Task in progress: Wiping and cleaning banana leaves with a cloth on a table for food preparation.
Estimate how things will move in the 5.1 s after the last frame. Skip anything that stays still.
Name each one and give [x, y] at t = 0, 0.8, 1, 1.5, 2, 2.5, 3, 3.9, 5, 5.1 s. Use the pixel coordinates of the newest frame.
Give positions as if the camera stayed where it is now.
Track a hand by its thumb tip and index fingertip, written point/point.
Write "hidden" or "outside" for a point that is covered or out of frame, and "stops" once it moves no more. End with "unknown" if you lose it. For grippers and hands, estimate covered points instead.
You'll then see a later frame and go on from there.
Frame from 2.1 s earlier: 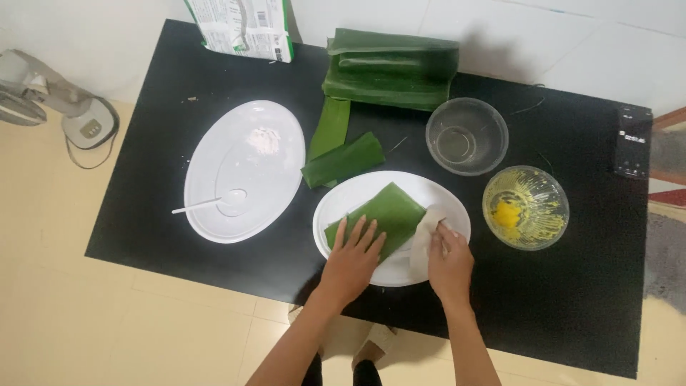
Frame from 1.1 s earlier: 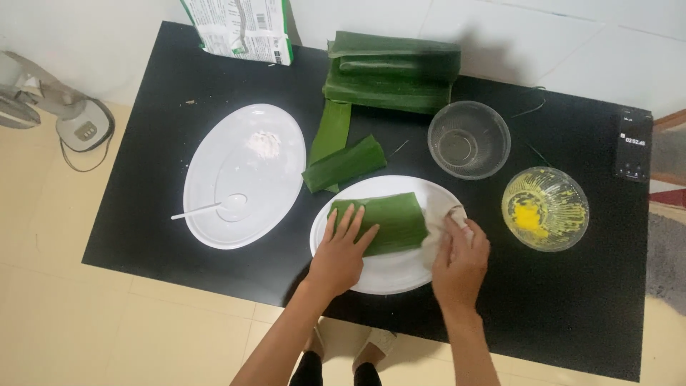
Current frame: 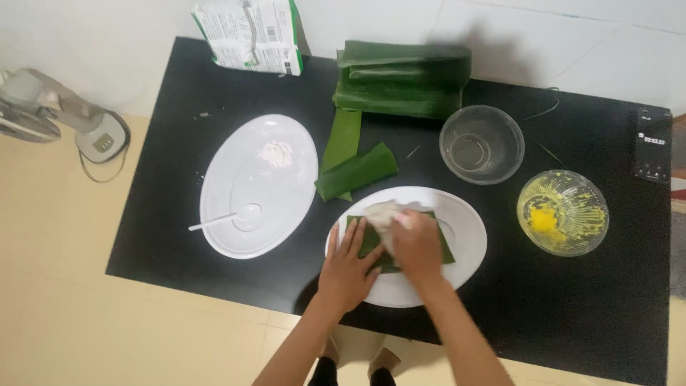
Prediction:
off-white cloth with pink stripe: [386, 220] [453, 228] [470, 240] [487, 274] [423, 243] [452, 239] [422, 229] [510, 267] [407, 243] [407, 241]
rectangular banana leaf piece: [401, 242] [400, 241] [401, 240] [409, 227] [392, 244] [405, 247] [397, 246] [414, 235] [432, 246] [433, 246]
left hand: [382, 269]/[383, 246] [383, 266]/[382, 240] [396, 247]/[393, 217] [388, 234]/[378, 227] [377, 263]/[371, 239] [392, 265]/[376, 234] [391, 266]/[376, 229] [367, 255]/[382, 257] [387, 276]/[388, 250] [388, 275]/[389, 248]
right hand: [396, 228]/[393, 224] [459, 245]/[456, 242] [480, 256]/[479, 241] [497, 285]/[494, 270] [428, 263]/[428, 250] [459, 254]/[456, 247] [425, 241]/[425, 234] [518, 278]/[523, 263] [399, 258]/[391, 247] [398, 262]/[387, 249]

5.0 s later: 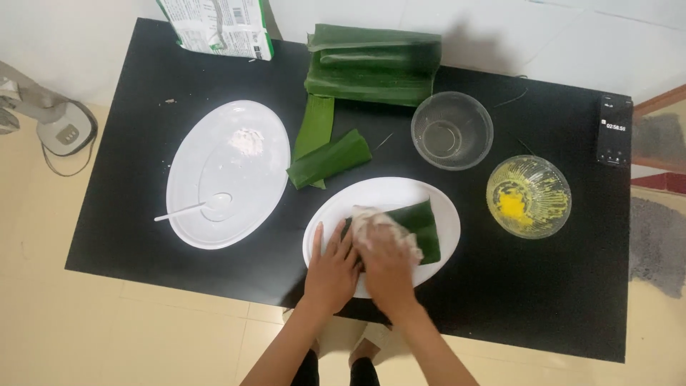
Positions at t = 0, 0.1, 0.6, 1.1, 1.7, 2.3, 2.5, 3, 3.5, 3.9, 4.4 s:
off-white cloth with pink stripe: [381, 229] [381, 228] [391, 227] [406, 240] [407, 245] [425, 236] [405, 235] [395, 209] [410, 205] [415, 216] [475, 227]
rectangular banana leaf piece: [405, 232] [406, 231] [386, 238] [383, 235] [384, 233] [383, 232] [379, 236] [371, 237] [346, 230] [322, 167] [368, 201]
left hand: [361, 262]/[362, 237] [361, 261]/[363, 234] [361, 262]/[361, 234] [362, 261]/[358, 229] [366, 262]/[351, 225] [353, 241]/[341, 212] [349, 242]/[335, 217] [350, 245]/[334, 227] [309, 244]/[307, 225] [258, 169]/[248, 185] [299, 238]/[331, 227]
right hand: [372, 244]/[365, 234] [372, 249]/[362, 236] [386, 248]/[375, 234] [399, 255]/[391, 254] [404, 258]/[397, 260] [434, 261]/[429, 251] [406, 253]/[409, 229] [397, 231]/[395, 217] [419, 219]/[414, 208] [436, 221]/[427, 206] [487, 243]/[485, 232]

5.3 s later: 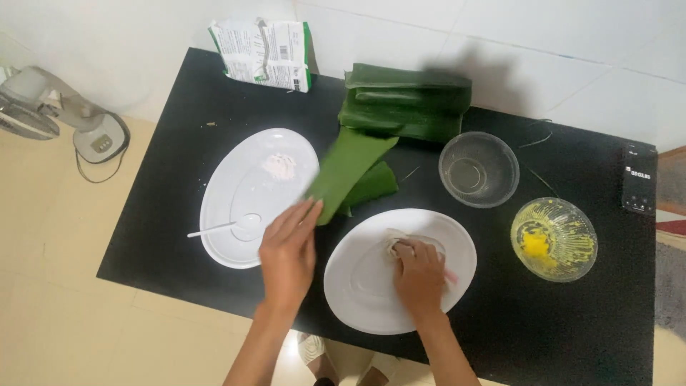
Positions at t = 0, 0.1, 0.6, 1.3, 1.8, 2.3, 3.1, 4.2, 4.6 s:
off-white cloth with pink stripe: [405, 250] [407, 249] [407, 252] [407, 250] [412, 256] [416, 273] stops
curled banana leaf piece: [374, 183] [374, 183] [374, 183] [383, 162] [412, 173] [396, 188] [354, 166] [359, 141] [362, 136]
long banana leaf strip: hidden hidden hidden hidden hidden hidden hidden [407, 65] [417, 20]
large banana leaf sheet: [411, 78] [411, 78] [411, 78] [411, 78] [411, 78] [411, 78] [411, 78] [411, 78] [411, 48]
left hand: [306, 226]/[320, 206] [319, 212]/[334, 194] [326, 202]/[346, 182] [390, 199]/[395, 177] [394, 204]/[384, 210] [382, 246]/[373, 240] [317, 166]/[315, 150] [329, 165]/[330, 151] [360, 156]/[355, 138]
right hand: [404, 256]/[401, 245] [401, 257]/[400, 247] [400, 255]/[403, 247] [400, 255]/[402, 246] [396, 256]/[398, 248] [412, 210]/[403, 197] [378, 184]/[395, 175] [441, 69]/[442, 67] [470, 36]/[469, 28]

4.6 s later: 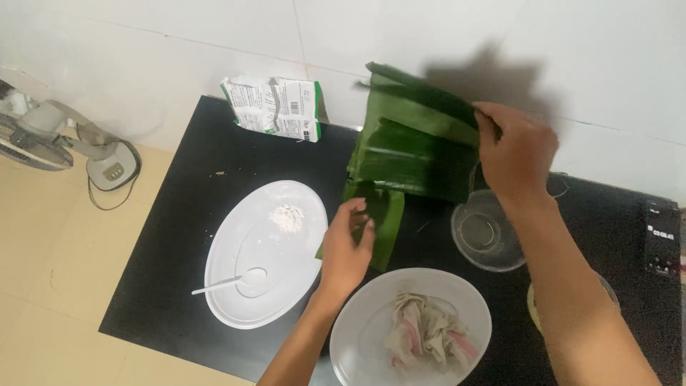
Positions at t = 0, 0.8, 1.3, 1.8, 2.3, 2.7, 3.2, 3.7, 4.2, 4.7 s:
long banana leaf strip: [427, 91] [444, 64] [540, 49] [625, 60] [633, 79] [632, 94] [644, 110] [652, 122] [665, 105] [508, 141]
large banana leaf sheet: [420, 115] [428, 105] [424, 119] [427, 99] [413, 112] [410, 112] [411, 113] [414, 105] [410, 145] [410, 145]
left hand: [367, 224]/[362, 203] [401, 187]/[378, 169] [408, 201]/[395, 169] [488, 139]/[491, 102] [495, 119]/[504, 111] [493, 119]/[504, 112] [489, 129]/[498, 124] [480, 131]/[491, 133] [488, 123]/[480, 101] [443, 228]/[423, 187]
right hand: [481, 110]/[480, 102] [488, 98]/[497, 96] [545, 75]/[556, 83] [586, 92]/[592, 102] [510, 99]/[516, 100] [507, 112]/[511, 149] [513, 106]/[508, 132] [530, 118]/[543, 128] [533, 133]/[533, 139] [461, 254]/[447, 252]

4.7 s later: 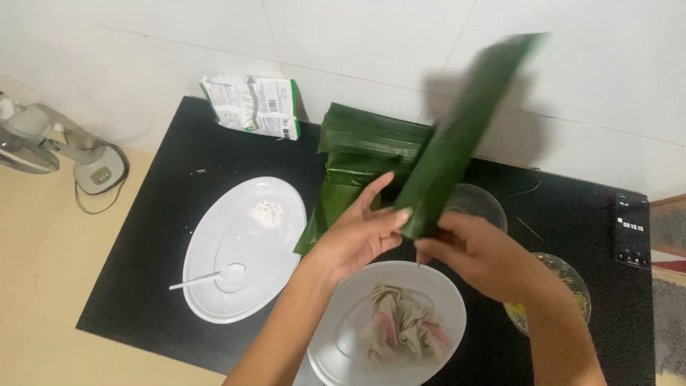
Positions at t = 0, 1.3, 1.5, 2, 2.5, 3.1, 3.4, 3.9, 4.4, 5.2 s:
off-white cloth with pink stripe: [405, 325] [405, 325] [405, 325] [405, 325] [400, 325] [467, 330] [497, 365] [452, 369] [342, 287] [473, 314]
long banana leaf strip: [464, 131] [269, 191] [336, 189] [431, 263] [361, 270] [378, 297] [391, 319] [392, 313] [404, 310] [395, 309]
left hand: [404, 216]/[391, 180] [349, 217]/[331, 222] [386, 262]/[348, 287] [371, 324]/[363, 323] [304, 306]/[309, 292] [327, 336]/[332, 313] [339, 341]/[336, 320] [337, 308]/[334, 307] [332, 306]/[330, 299] [339, 305]/[330, 300]
right hand: [422, 241]/[411, 240] [521, 275]/[518, 265] [591, 266]/[619, 228] [427, 262]/[433, 250] [374, 358]/[375, 314] [472, 332]/[483, 320] [527, 381]/[527, 374] [458, 383]/[470, 375] [343, 316]/[341, 293] [489, 327]/[472, 320]

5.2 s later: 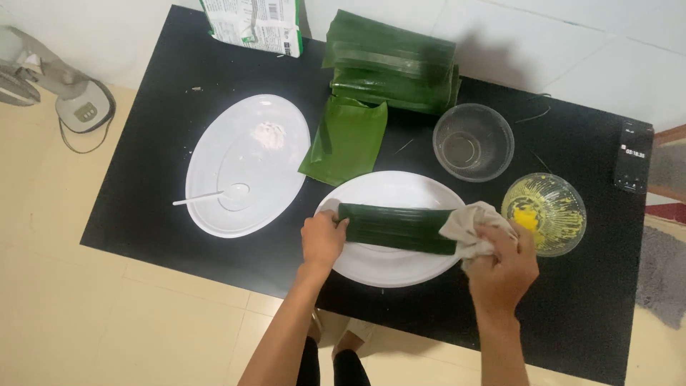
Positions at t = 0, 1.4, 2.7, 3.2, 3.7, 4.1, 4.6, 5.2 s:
off-white cloth with pink stripe: [475, 228] [464, 228] [355, 204] [398, 213] [423, 216] [411, 216] [444, 212] [400, 209]
long banana leaf strip: [399, 228] [397, 230] [407, 220] [395, 229] [387, 226] [364, 229] [349, 217] [418, 224]
white oval plate: [393, 228] [393, 228] [393, 228] [393, 228] [393, 228] [374, 223] [409, 227] [409, 227]
left hand: [344, 224]/[335, 222] [345, 224]/[337, 223] [333, 232]/[334, 215] [339, 226]/[331, 222] [336, 226]/[328, 222] [311, 231]/[302, 223] [279, 225]/[274, 217] [361, 231]/[354, 229]
right hand: [491, 237]/[475, 232] [449, 237]/[442, 229] [346, 223]/[341, 208] [405, 231]/[398, 216] [431, 230]/[428, 215] [414, 228]/[413, 215] [458, 226]/[458, 211] [394, 225]/[409, 214]

